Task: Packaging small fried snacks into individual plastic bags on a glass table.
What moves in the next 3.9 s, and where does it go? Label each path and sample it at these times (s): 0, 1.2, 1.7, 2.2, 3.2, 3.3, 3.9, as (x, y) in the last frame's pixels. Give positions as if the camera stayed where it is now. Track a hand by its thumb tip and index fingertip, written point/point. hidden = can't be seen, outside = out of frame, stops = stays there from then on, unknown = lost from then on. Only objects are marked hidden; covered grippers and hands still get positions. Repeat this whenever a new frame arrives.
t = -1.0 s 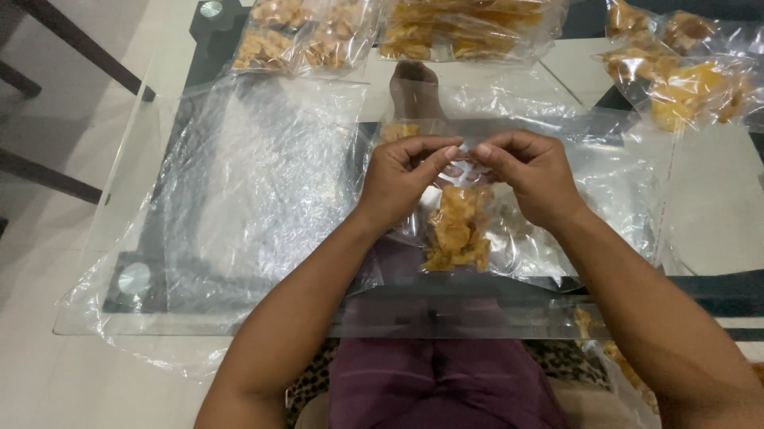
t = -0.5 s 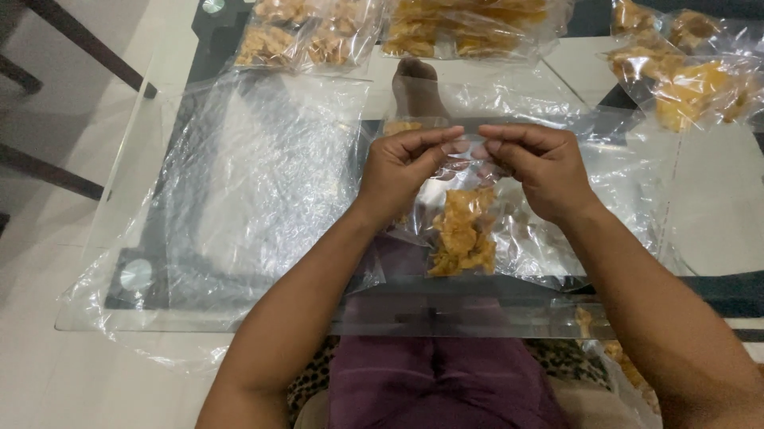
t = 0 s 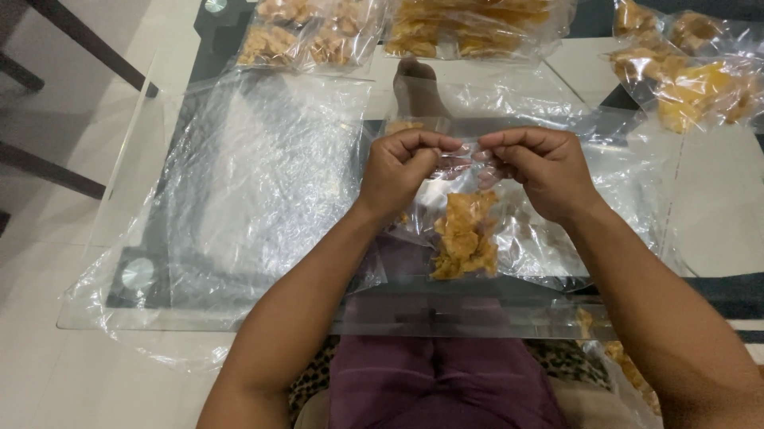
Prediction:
small clear bag of fried snacks: (466, 224) (467, 215) (470, 209) (470, 209) (470, 203) stops
left hand: (440, 152)/(457, 136) (447, 149)/(458, 133) (444, 154)/(465, 134) (438, 166)/(459, 142) (445, 153)/(454, 135) (441, 153)/(455, 137) (456, 156)/(455, 151)

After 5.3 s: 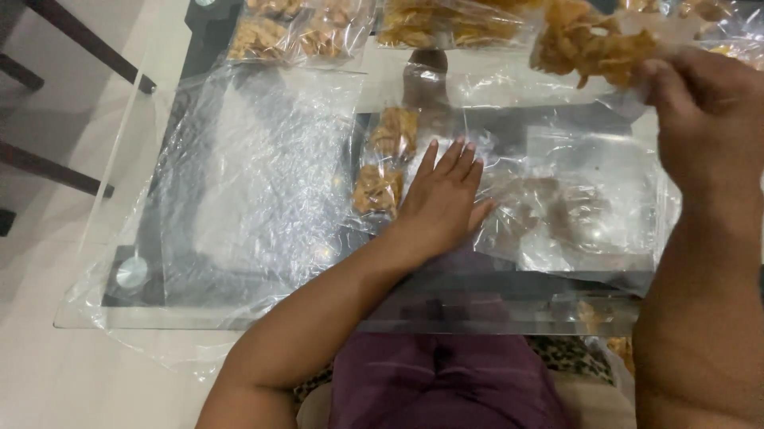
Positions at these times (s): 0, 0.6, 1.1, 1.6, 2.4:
small clear bag of fried snacks: (593, 50) (620, 119) (635, 159) (517, 157) (452, 106)
large clear plastic bag holding snack packets: (513, 185) (517, 182) (518, 184) (510, 183) (496, 193)
left hand: (494, 203)/(480, 161) (488, 180)/(483, 158) (505, 200)/(496, 145) (526, 215)/(564, 201) (552, 272)/(588, 261)

